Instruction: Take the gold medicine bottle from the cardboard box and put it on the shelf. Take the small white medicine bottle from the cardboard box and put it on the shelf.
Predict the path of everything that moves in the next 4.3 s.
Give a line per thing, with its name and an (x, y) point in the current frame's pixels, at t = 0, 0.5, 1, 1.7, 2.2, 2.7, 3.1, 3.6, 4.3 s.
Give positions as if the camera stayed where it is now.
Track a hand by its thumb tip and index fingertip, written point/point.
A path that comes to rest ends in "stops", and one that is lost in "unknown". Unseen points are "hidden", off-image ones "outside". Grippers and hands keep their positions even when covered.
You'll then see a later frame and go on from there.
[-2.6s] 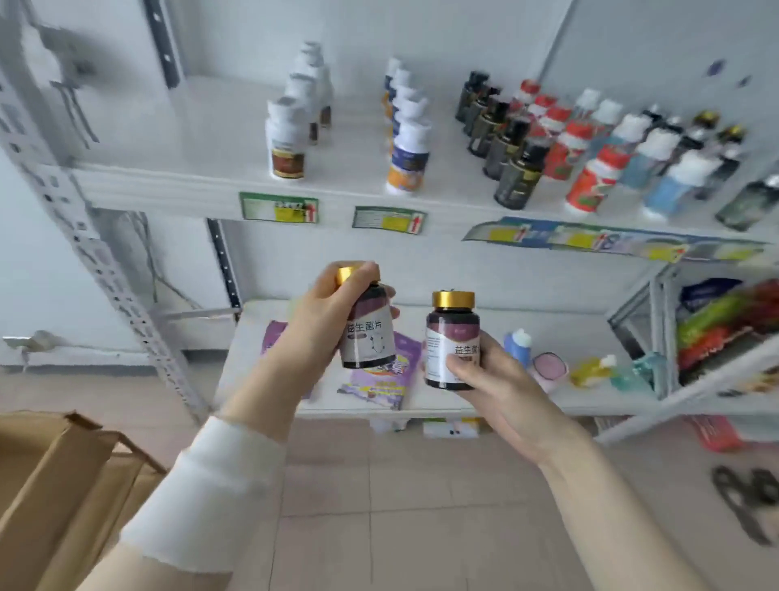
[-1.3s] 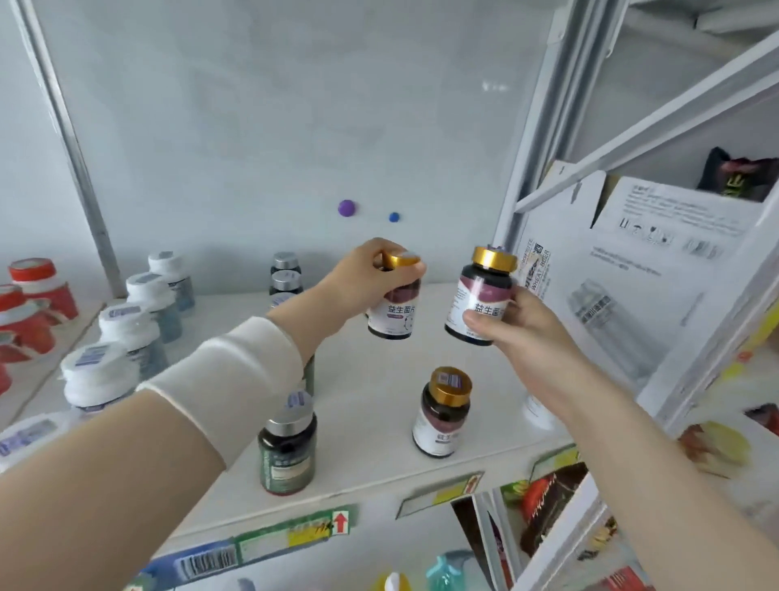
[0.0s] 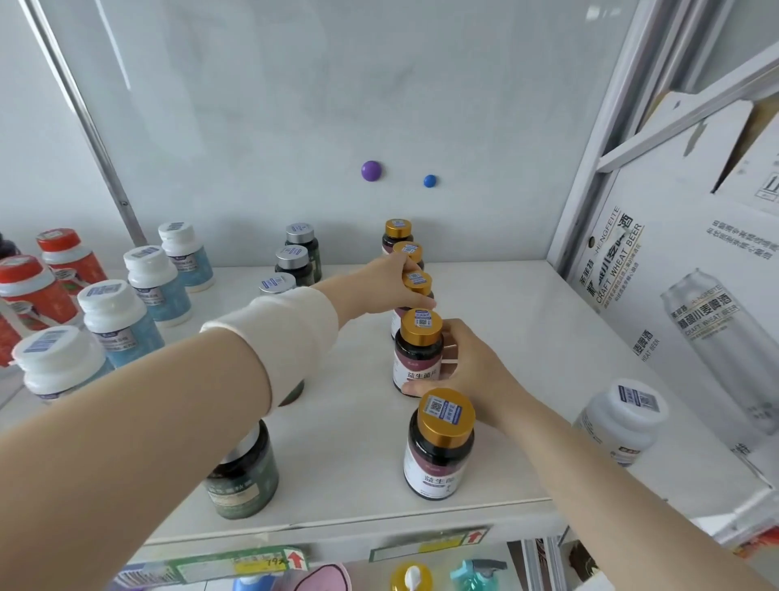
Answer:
dark bottle with gold cap: (414, 299) (422, 318) stops
left hand: (438, 302)/(420, 270) (354, 285)/(347, 244) unknown
right hand: (397, 384)/(416, 324) (439, 323)/(453, 277) outside unknown

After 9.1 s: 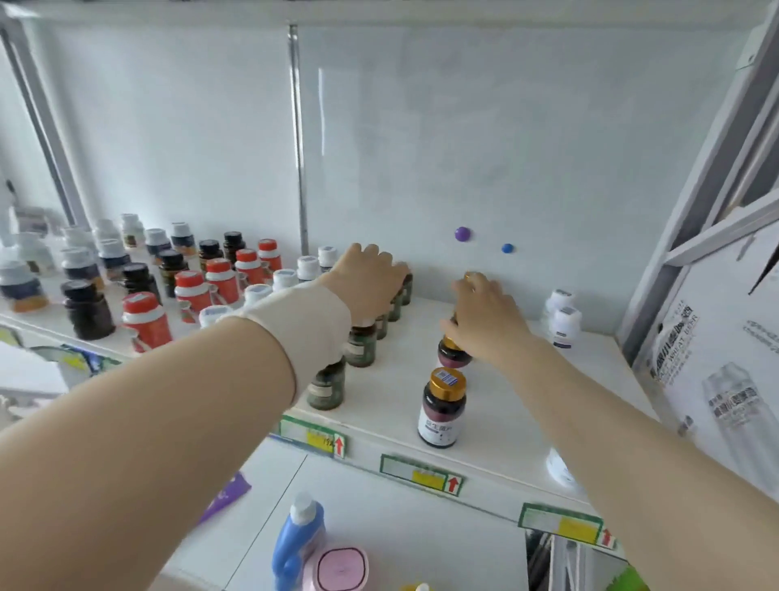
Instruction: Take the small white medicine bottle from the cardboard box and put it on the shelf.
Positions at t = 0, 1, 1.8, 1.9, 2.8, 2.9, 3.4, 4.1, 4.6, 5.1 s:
left hand: (389, 285)/(396, 262) outside outside outside outside outside outside outside outside outside
right hand: (445, 312)/(456, 284) outside outside outside outside outside outside outside outside outside

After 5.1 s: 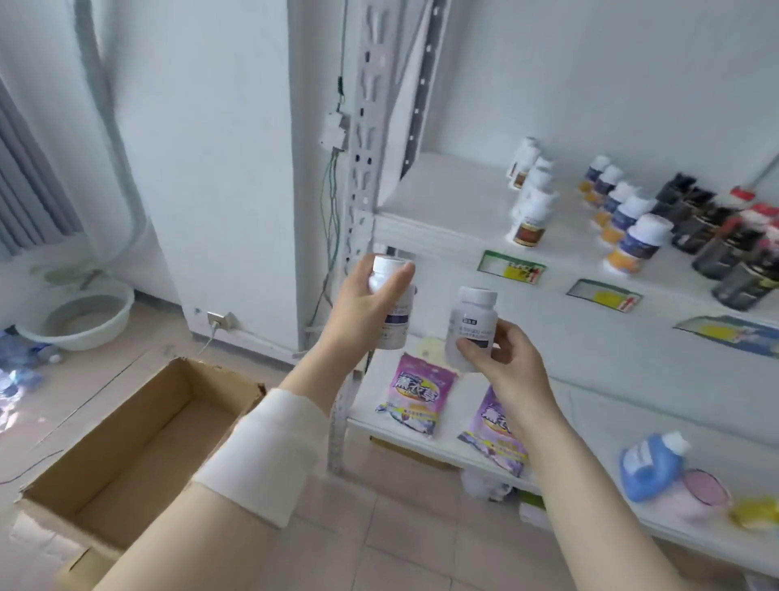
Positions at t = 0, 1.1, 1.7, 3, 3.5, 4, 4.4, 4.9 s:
small white medicine bottle: (391, 303) outside outside outside outside stops
small white medicine bottle: (472, 329) outside outside outside outside outside stops
left hand: (416, 265)/(403, 278) outside outside outside outside outside outside outside
right hand: (456, 339)/(473, 319) outside outside outside outside outside outside outside

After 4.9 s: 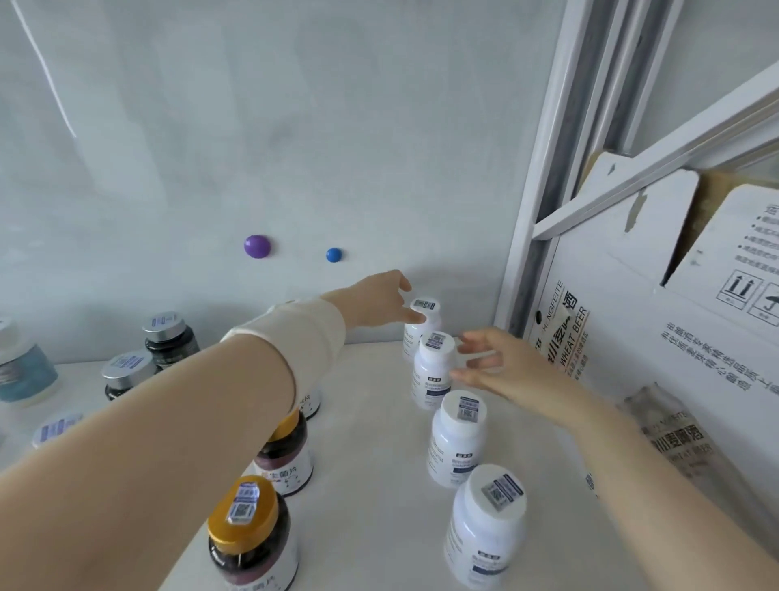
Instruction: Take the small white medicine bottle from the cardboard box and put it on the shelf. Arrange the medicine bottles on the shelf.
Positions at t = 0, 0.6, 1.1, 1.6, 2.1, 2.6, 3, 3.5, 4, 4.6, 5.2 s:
dark bottle with gold cap: (284, 453) (284, 453) (284, 453) (284, 453) (284, 453) (271, 437) (277, 430) (274, 441) (270, 445) (263, 453) (263, 453)
dark bottle with gold cap: (252, 536) (252, 536) (252, 536) (252, 536) (252, 536) (266, 528) (269, 527) (274, 531) (259, 547) stops
dark bottle with gold cap: (308, 402) (308, 402) (308, 402) (308, 402) (308, 402) (308, 402) (308, 402) (308, 402) (308, 402) (308, 402) (285, 377)
left hand: (423, 314)/(408, 288) (432, 325)/(424, 306) (429, 325)/(419, 302) (320, 333)/(326, 300) (195, 422)/(218, 358) (267, 450)/(281, 379) (287, 443)/(294, 388) (279, 450)/(295, 404) (274, 474)/(293, 409) (229, 369)/(246, 322) (300, 322)/(294, 296)
right hand: (444, 374)/(454, 334) (426, 382)/(433, 348) (423, 375)/(436, 340) (442, 344)/(454, 298) (327, 416)/(329, 340) (227, 581)/(282, 455) (224, 583)/(262, 493) (233, 583)/(270, 501) (237, 549)/(282, 456) (339, 365)/(349, 321) (283, 374)/(305, 337)

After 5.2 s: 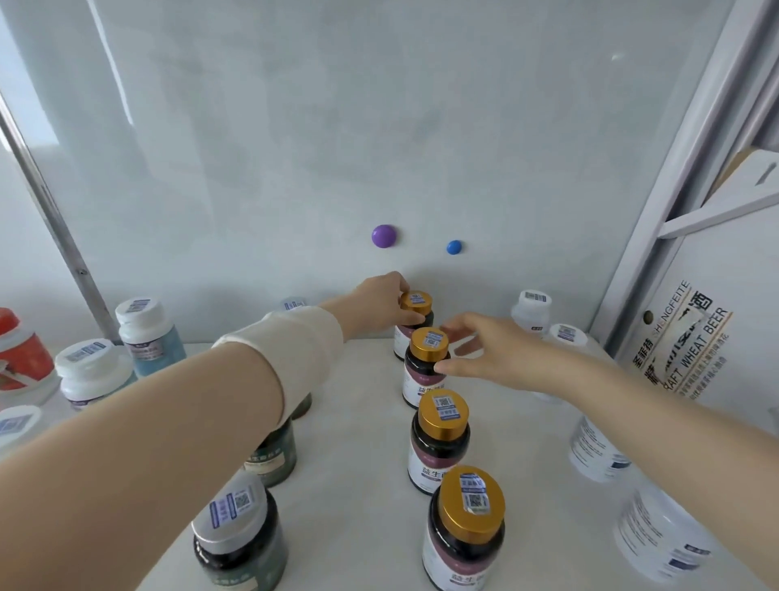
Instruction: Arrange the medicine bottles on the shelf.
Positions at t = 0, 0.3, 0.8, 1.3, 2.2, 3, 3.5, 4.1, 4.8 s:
green bottle with silver cap: (270, 453) (270, 453) (270, 453) (270, 453) (270, 453) (257, 439) (252, 443) stops
green bottle with silver cap: (239, 536) (239, 536) (239, 536) (239, 536) (239, 536) (256, 530) (255, 527) (257, 536) (257, 536)
green bottle with silver cap: (295, 305) (295, 305) (295, 305) (295, 305) (295, 305) (295, 305) (295, 305) (295, 305) (297, 321)
green bottle with silver cap: (302, 405) (302, 405) (302, 405) (302, 405) (302, 405) (302, 405) (302, 405) (302, 405) (273, 369)
left hand: (422, 313)/(407, 287) (426, 316)/(409, 301) (421, 323)/(415, 305) (382, 316)/(385, 281) (219, 434)/(239, 367) (260, 444)/(272, 390) (252, 457)/(266, 392) (207, 354)/(227, 307) (304, 327)/(305, 300)
right hand: (428, 363)/(433, 327) (418, 372)/(419, 340) (419, 374)/(417, 341) (445, 334)/(462, 294) (213, 553)/(251, 438) (209, 587)/(252, 511) outside/(268, 479) (346, 371)/(350, 300) (268, 385)/(279, 349)

